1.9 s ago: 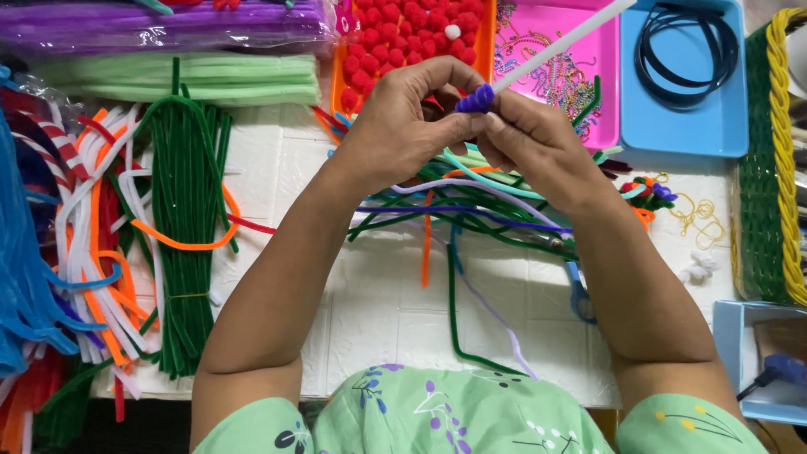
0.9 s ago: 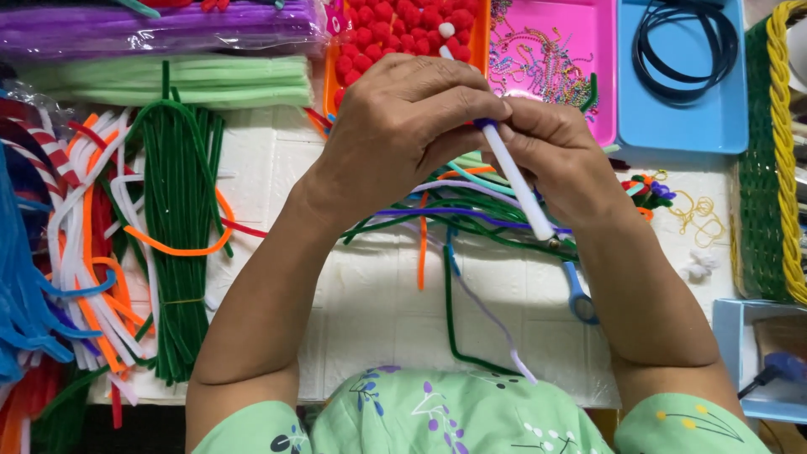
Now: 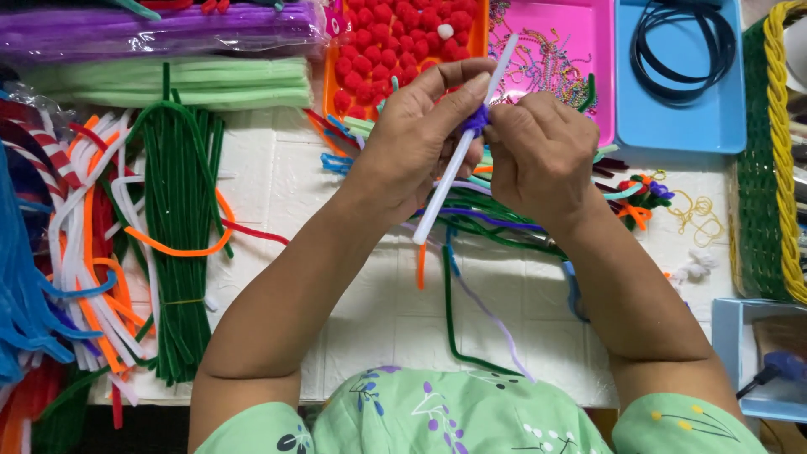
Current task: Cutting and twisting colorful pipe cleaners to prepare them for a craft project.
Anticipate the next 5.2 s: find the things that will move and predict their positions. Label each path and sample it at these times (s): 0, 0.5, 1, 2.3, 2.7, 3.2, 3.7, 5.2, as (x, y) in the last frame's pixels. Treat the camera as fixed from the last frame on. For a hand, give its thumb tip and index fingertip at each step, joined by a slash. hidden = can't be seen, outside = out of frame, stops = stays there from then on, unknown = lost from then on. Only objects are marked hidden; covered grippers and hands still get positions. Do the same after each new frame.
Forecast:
purple pipe cleaner: (477, 120) (494, 89) (496, 81) (508, 72) (494, 130) (517, 226) (550, 226) (561, 162)
white glue stick: (465, 139) (524, 62) (527, 55) (513, 67) (485, 127) (477, 178) (475, 178) (450, 158)
left hand: (484, 86)/(494, 73) (487, 114)/(476, 113) (485, 109)/(477, 105) (485, 115)/(489, 77) (458, 137)/(464, 127) (462, 176)/(466, 168) (435, 177)/(442, 176) (423, 171)/(427, 130)
right hand: (500, 118)/(494, 123) (511, 95)/(515, 101) (510, 90)/(515, 95) (525, 76)/(525, 91) (508, 106)/(545, 69) (494, 173)/(516, 183) (544, 171)/(545, 188) (542, 117)/(535, 134)

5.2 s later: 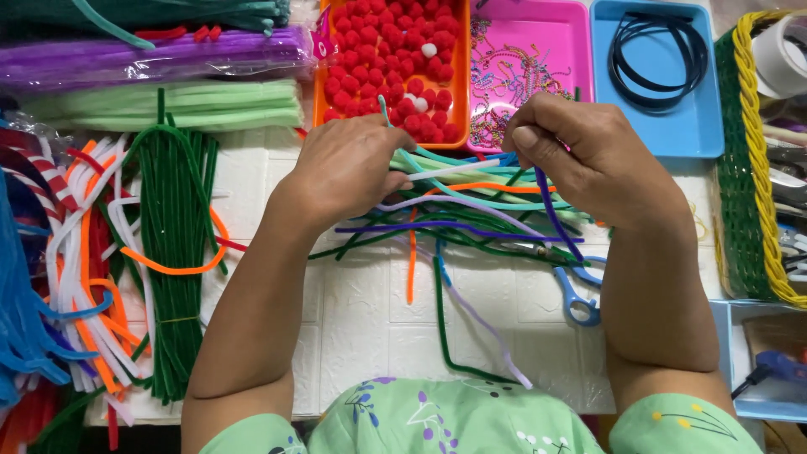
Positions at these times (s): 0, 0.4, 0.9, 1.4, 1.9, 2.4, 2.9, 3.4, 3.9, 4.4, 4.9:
purple pipe cleaner: (540, 174) (501, 203) (480, 139) (480, 144) (490, 141) (485, 149) (448, 107) (437, 101) (423, 93) (427, 96) (436, 102)
small pipe cleaner flower bouquet: (627, 198) (627, 198) (627, 198) (627, 198) (627, 198) (627, 198) (627, 198) (627, 198) (651, 204) (621, 115) (621, 112)
left hand: (411, 185)/(414, 146) (504, 185)/(511, 95) (501, 161)/(499, 89) (503, 166)/(501, 67) (485, 142)/(490, 113) (484, 143)/(470, 120) (442, 106)/(456, 70) (431, 96)/(445, 71) (417, 88)/(432, 60) (419, 96)/(435, 66) (431, 105)/(443, 69)
right hand: (519, 132)/(515, 148) (488, 140)/(486, 148) (532, 103)/(505, 87) (494, 137)/(488, 130) (501, 128)/(503, 125) (491, 129)/(488, 128) (506, 105)/(506, 64) (658, 115)/(658, 107) (668, 194)/(677, 179) (639, 107)/(636, 87) (650, 83)/(654, 73)

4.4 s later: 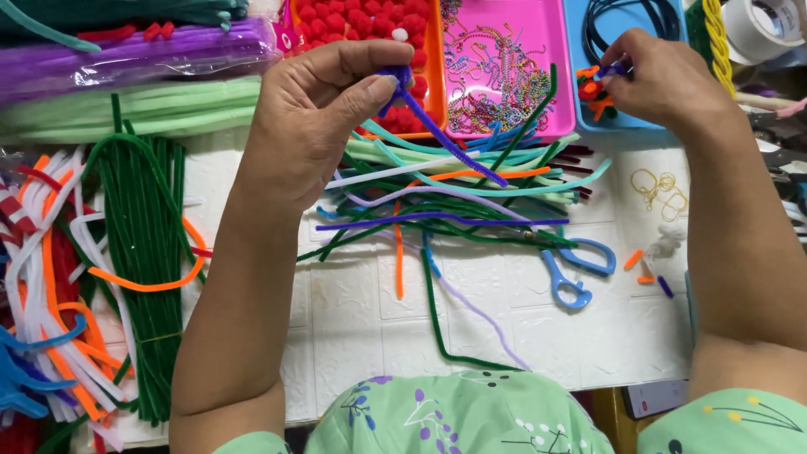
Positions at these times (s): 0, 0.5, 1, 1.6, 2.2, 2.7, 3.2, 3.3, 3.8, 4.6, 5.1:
purple pipe cleaner: (400, 84) (410, 89) (422, 92) (421, 93) (434, 95) (443, 65) (444, 74) (444, 73) (447, 77) (447, 85) (451, 90)
small pipe cleaner flower bouquet: (599, 91) (598, 88) (582, 88) stops
left hand: (391, 85)/(405, 52) (404, 94)/(414, 55) (422, 101)/(429, 58) (427, 111)/(432, 71) (425, 111)/(432, 78) (401, 82)/(405, 59) (417, 91)/(421, 63) (416, 89)/(419, 62) (428, 95)/(420, 79) (434, 99)/(427, 90) (434, 98)/(438, 72)
right hand: (615, 81)/(611, 61) (624, 56)/(627, 46) (470, 105)/(464, 95) (443, 94)/(435, 100) (458, 93)/(462, 117) (546, 96)/(513, 59) (492, 78)/(495, 90) (483, 81)/(490, 91) (474, 86)/(486, 102) (463, 100)/(472, 116) (479, 98)/(474, 95)

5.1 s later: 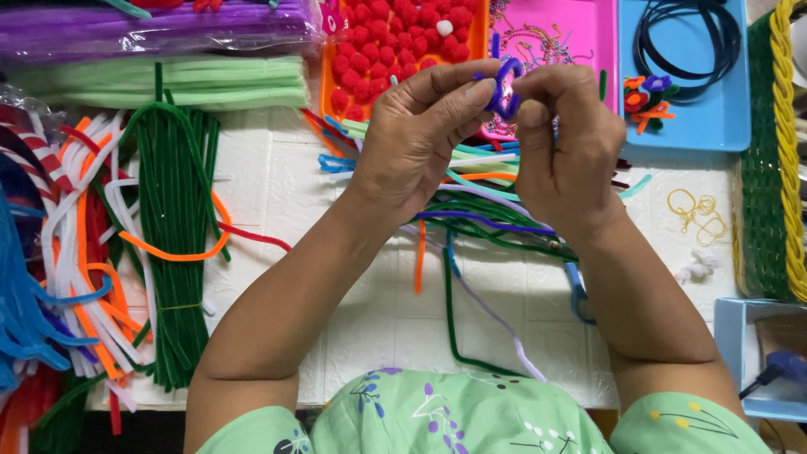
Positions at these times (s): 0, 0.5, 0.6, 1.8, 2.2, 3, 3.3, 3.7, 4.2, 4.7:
purple pipe cleaner: (504, 87) (509, 91) (512, 92) (509, 105) (520, 118) (524, 121) (530, 131) (529, 136) (489, 85) (479, 100)
left hand: (485, 94)/(491, 67) (490, 103)/(499, 73) (496, 108)/(503, 78) (502, 128)/(515, 111) (517, 125)/(515, 126) (514, 135)/(517, 138) (524, 149)/(521, 155) (524, 153)/(513, 165) (472, 91)/(477, 92) (473, 88)/(480, 94)
right hand: (535, 98)/(527, 95) (521, 89)/(530, 111) (523, 89)/(530, 114) (527, 95)/(541, 111) (548, 75)/(557, 96) (564, 56)/(536, 88) (576, 40)/(553, 84) (582, 34)/(578, 81) (568, 39)/(550, 65) (509, 91)/(500, 74)

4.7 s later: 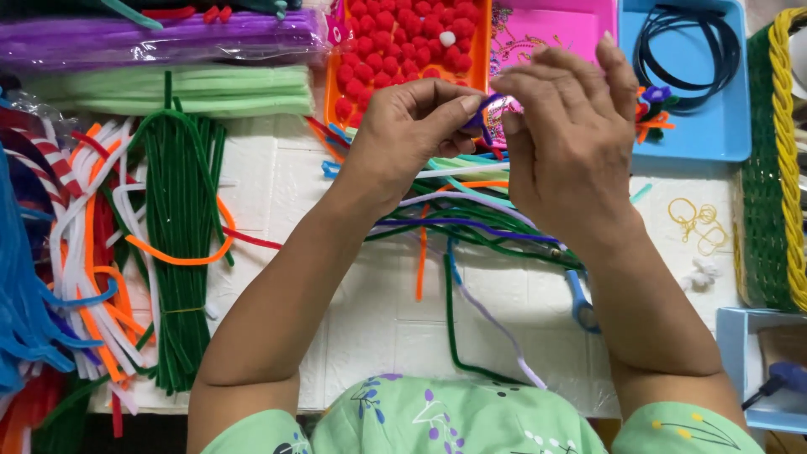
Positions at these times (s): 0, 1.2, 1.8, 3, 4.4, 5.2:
purple pipe cleaner: (482, 111) (478, 97) (477, 106) (485, 103) (501, 118) (493, 112)
left hand: (476, 99)/(483, 105) (480, 106)/(484, 80) (481, 102)/(479, 84) (483, 109)/(491, 77) (501, 109)/(498, 97) (491, 124)/(493, 113)
right hand: (511, 103)/(502, 86) (491, 118)/(493, 114) (487, 115)/(492, 95) (506, 109)/(505, 121) (520, 116)/(525, 118) (517, 116)/(509, 122)

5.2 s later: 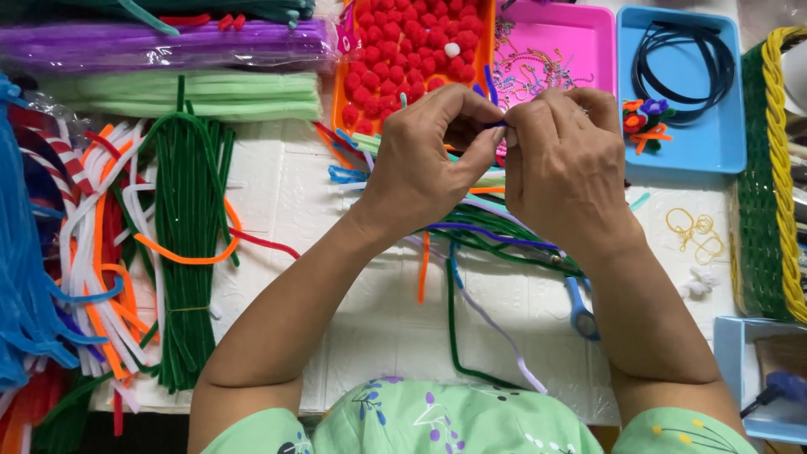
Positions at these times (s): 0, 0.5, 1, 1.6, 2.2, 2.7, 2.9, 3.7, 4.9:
left hand: (496, 133)/(498, 122) (483, 149)/(502, 137) (504, 138)/(502, 122) (493, 129)/(501, 127) (493, 122)/(509, 97) (496, 130)/(507, 102) (496, 130)/(508, 101) (492, 126)/(508, 95) (494, 141)/(507, 115)

